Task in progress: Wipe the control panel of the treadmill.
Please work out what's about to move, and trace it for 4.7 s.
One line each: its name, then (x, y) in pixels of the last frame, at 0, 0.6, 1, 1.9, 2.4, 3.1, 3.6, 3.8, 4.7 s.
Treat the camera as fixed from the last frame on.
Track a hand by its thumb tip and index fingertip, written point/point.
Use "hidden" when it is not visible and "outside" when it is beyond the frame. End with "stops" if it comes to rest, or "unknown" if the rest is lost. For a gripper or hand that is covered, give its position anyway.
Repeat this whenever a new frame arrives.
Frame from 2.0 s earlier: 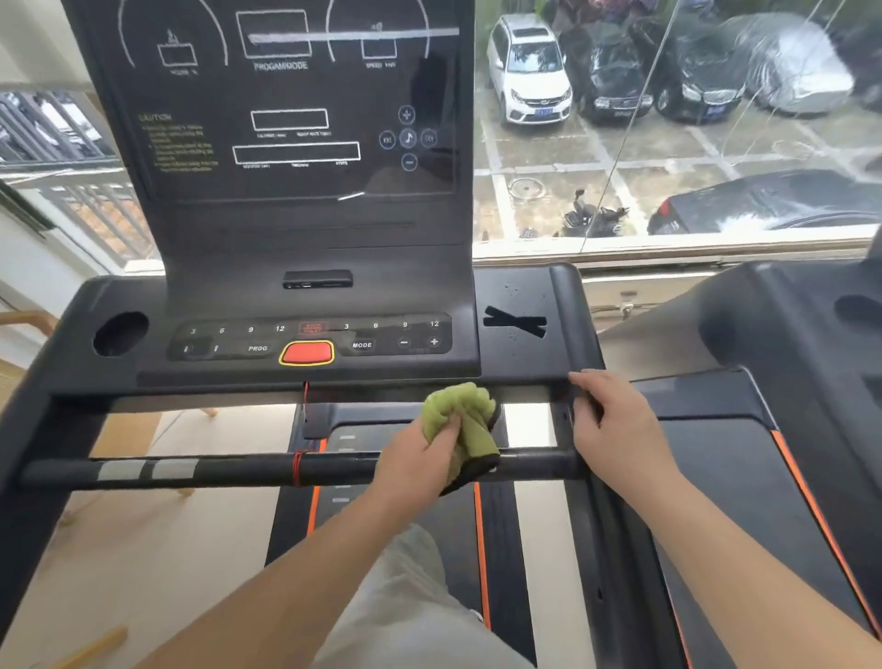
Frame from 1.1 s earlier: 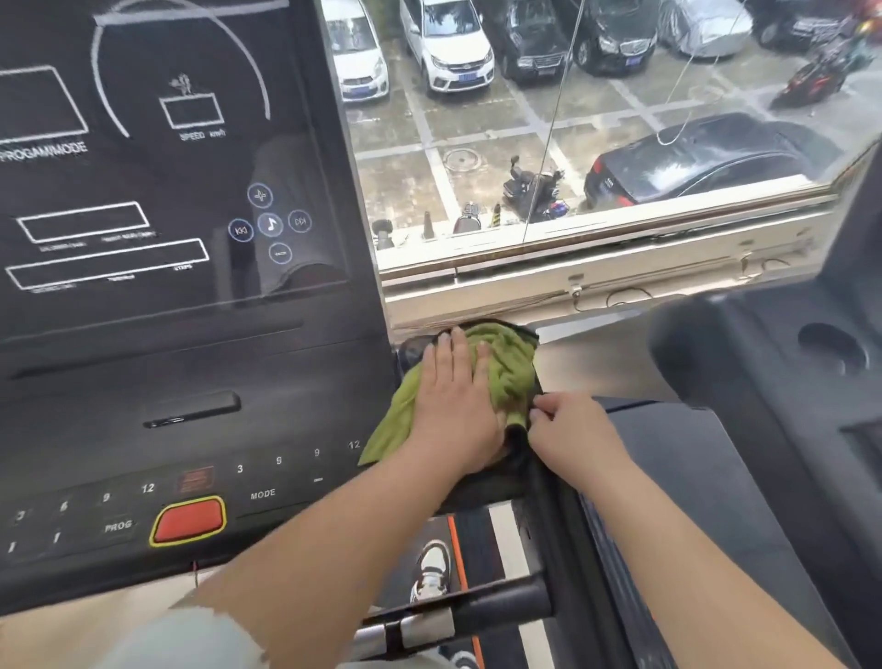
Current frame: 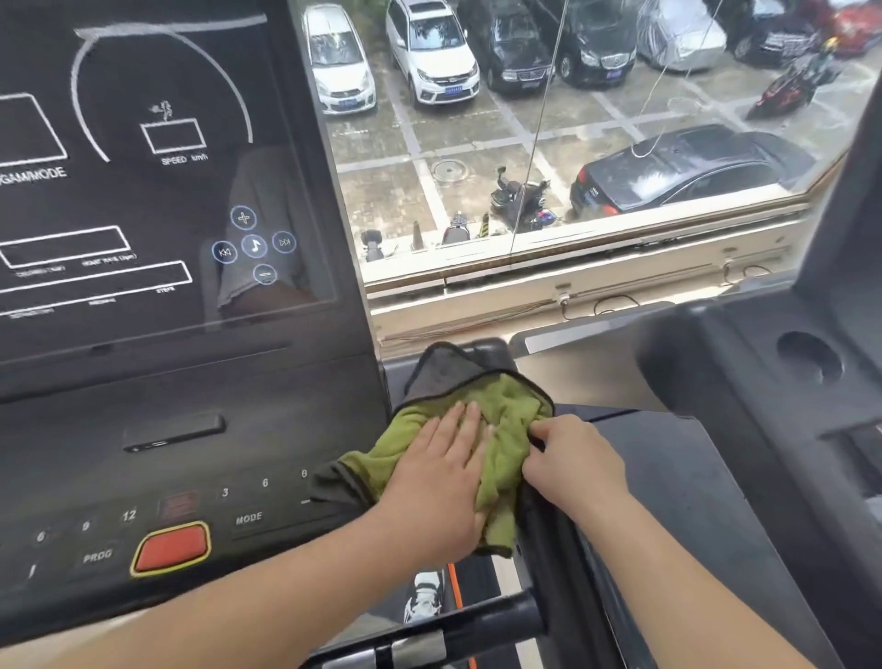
green cleaning cloth: (448, 441) (443, 413) (442, 431) (428, 457) (440, 467) (444, 471) (444, 497) (461, 462) (454, 371)
left hand: (486, 497)/(486, 416) (471, 453)/(483, 392) (483, 475)/(476, 401) (452, 487)/(461, 470) (503, 481)/(489, 406) (463, 463)/(458, 445) (474, 566)/(470, 483) (513, 468)/(494, 404) (493, 363)/(475, 327)
right hand: (533, 454)/(524, 460) (518, 442)/(513, 430) (526, 448)/(510, 443) (524, 446)/(516, 448) (532, 456)/(523, 465) (518, 445)/(512, 424) (519, 445)/(508, 425) (544, 438)/(520, 428) (531, 411)/(526, 394)

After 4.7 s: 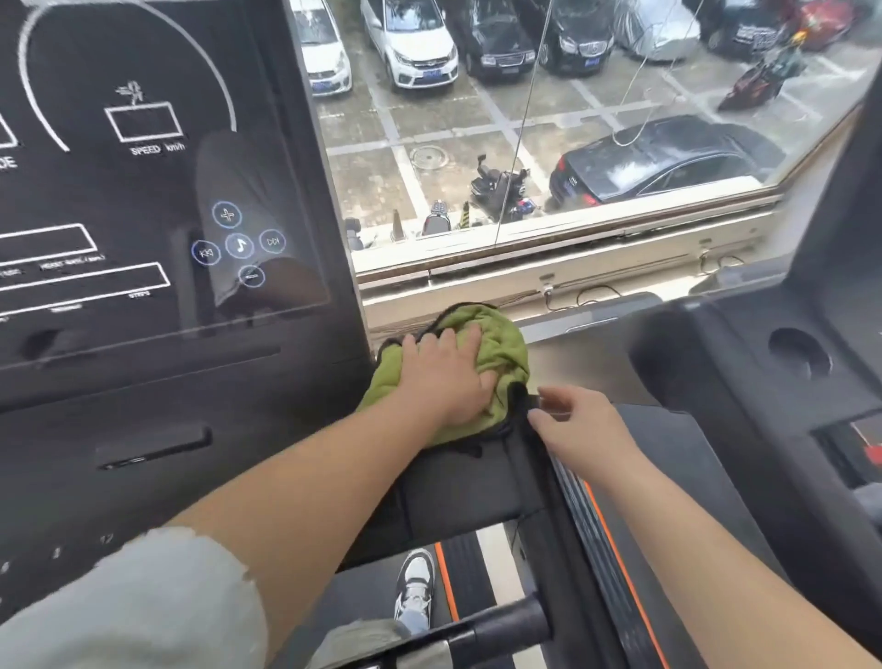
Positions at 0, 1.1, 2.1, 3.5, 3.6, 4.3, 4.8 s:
green cleaning cloth: (452, 372) (476, 414) (552, 559) (611, 668) outside outside outside
left hand: (493, 364)/(472, 326) (534, 475)/(546, 457) (646, 650)/(602, 625) outside outside outside outside
right hand: (532, 413)/(526, 395) (636, 580)/(619, 591) outside outside outside outside outside

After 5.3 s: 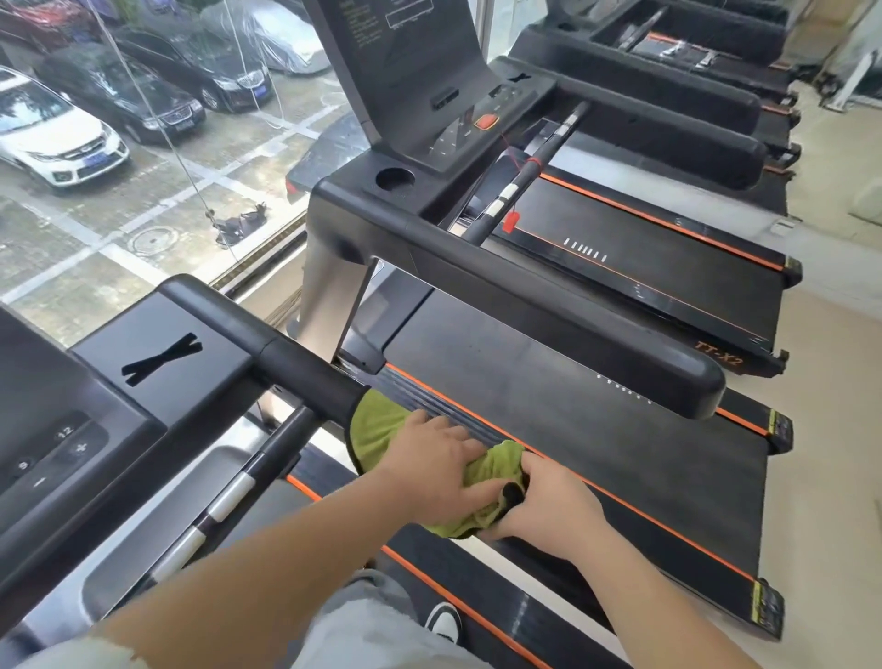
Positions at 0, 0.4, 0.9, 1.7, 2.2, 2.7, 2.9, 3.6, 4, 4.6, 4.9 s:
green cleaning cloth: (434, 462) (406, 439) (454, 473) (507, 517) (496, 502) (457, 477) (428, 456) (311, 380) (358, 404) (418, 439) (528, 515)
left hand: (503, 477)/(469, 462) (463, 462)/(447, 447) (487, 483)/(475, 457) (569, 512)/(533, 517) (555, 506)/(521, 507) (504, 489)/(482, 485) (444, 439)/(429, 436) (353, 357)/(329, 377) (398, 380)/(382, 384) (467, 451)/(429, 440) (582, 536)/(548, 510)
right hand: (477, 535)/(499, 487) (478, 530)/(500, 484) (543, 581)/(563, 519) (585, 610)/(596, 553) (586, 609)/(595, 543) (539, 576)/(548, 518) (490, 539)/(503, 481) (383, 453)/(402, 425) (382, 450)/(400, 430) (590, 497)/(572, 520) (663, 561)/(644, 585)

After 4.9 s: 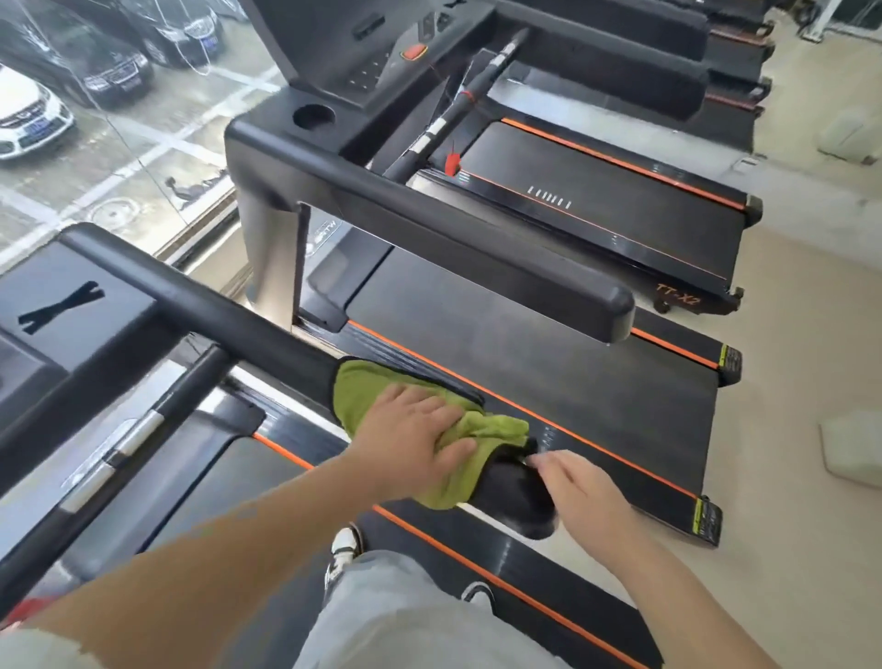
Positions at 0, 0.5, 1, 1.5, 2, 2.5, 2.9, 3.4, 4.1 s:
green cleaning cloth: (427, 430) (491, 467) (476, 480) (431, 453) (289, 363) (299, 372) (299, 380) (270, 358) (398, 438)
left hand: (471, 443)/(452, 427) (514, 461)/(497, 446) (445, 480)/(480, 441) (468, 452)/(405, 411) (282, 334)/(240, 367) (286, 357)/(270, 380) (299, 380)/(323, 402) (235, 346)/(267, 375) (387, 436)/(392, 457)
right hand: (545, 459)/(528, 482) (611, 516)/(584, 503) (584, 458)/(561, 451) (446, 409)/(430, 401) (351, 347)/(345, 342) (342, 354)/(335, 353) (355, 358)/(348, 368) (408, 377)/(407, 397) (547, 461)/(540, 479)

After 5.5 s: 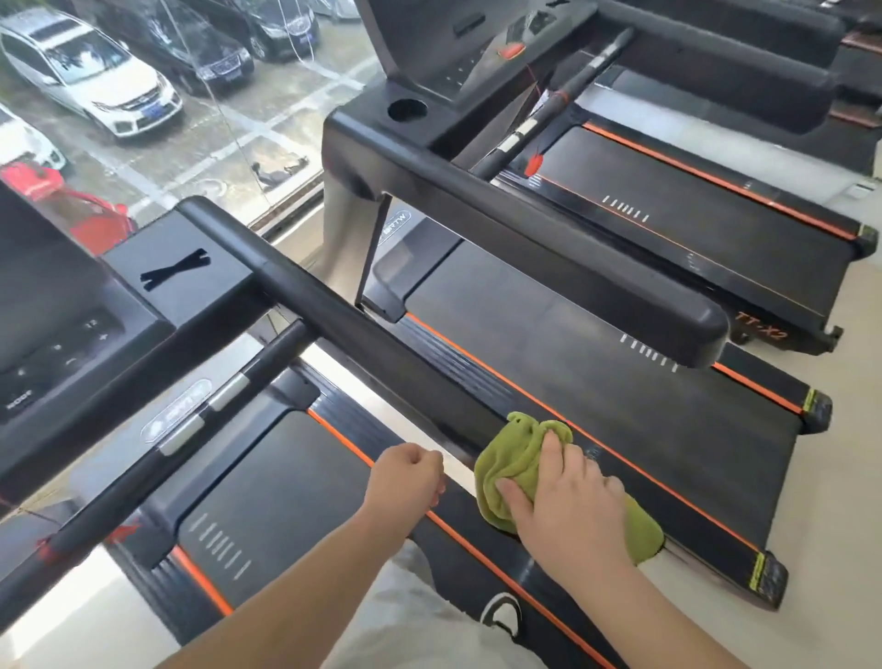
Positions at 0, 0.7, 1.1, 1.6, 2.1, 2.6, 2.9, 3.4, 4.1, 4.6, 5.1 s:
green cleaning cloth: (551, 486) (343, 340) (354, 334) (520, 461) (477, 446) (294, 366) (253, 325) (278, 371) (244, 368) (277, 365) (274, 469)
left hand: (431, 462)/(444, 485) (302, 391)/(307, 404) (320, 411)/(333, 424) (442, 476)/(455, 486) (471, 445)/(454, 441) (275, 388)/(262, 382) (238, 355)/(222, 359) (181, 362)/(170, 347) (186, 384)/(187, 360) (187, 381)/(192, 356) (191, 408)/(196, 394)
right hand: (506, 477)/(556, 453) (295, 306)/(346, 293) (308, 299)/(313, 310) (492, 429)/(498, 428) (483, 395)/(452, 427) (259, 365)/(297, 355) (237, 328)/(266, 296) (239, 349)/(260, 358) (230, 362)/(257, 369) (245, 356)/(258, 358) (283, 399)/(273, 443)

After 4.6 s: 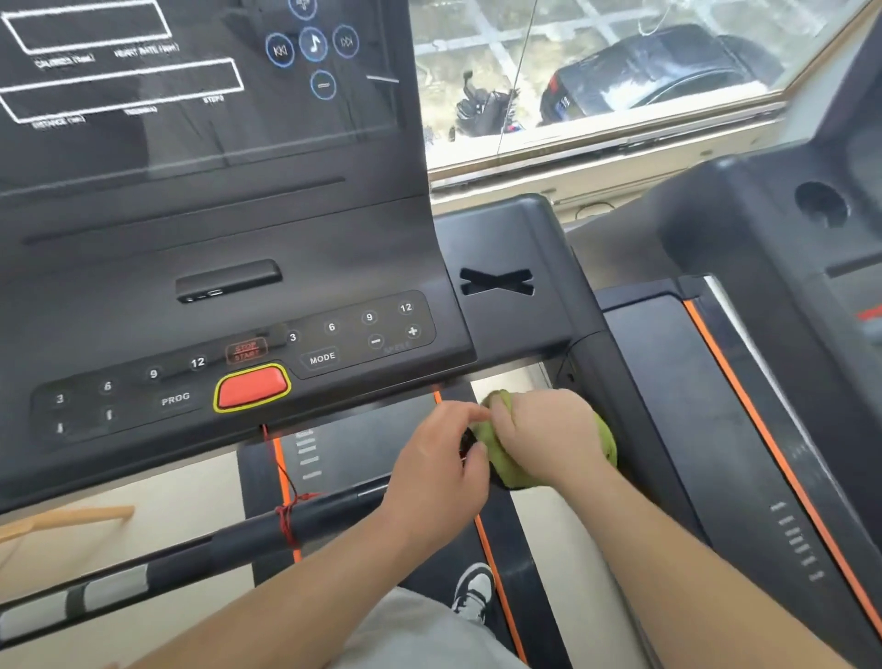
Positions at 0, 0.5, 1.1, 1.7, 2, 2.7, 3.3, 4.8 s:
green cleaning cloth: (537, 444) (512, 589) (582, 597) outside outside outside outside outside
left hand: (477, 443)/(492, 417) (477, 486)/(497, 483) (578, 514)/(543, 536) (682, 568)/(623, 577) outside outside outside unknown
right hand: (510, 412)/(517, 418) (551, 515)/(514, 549) (611, 507)/(559, 538) (700, 601)/(661, 624) outside outside outside outside

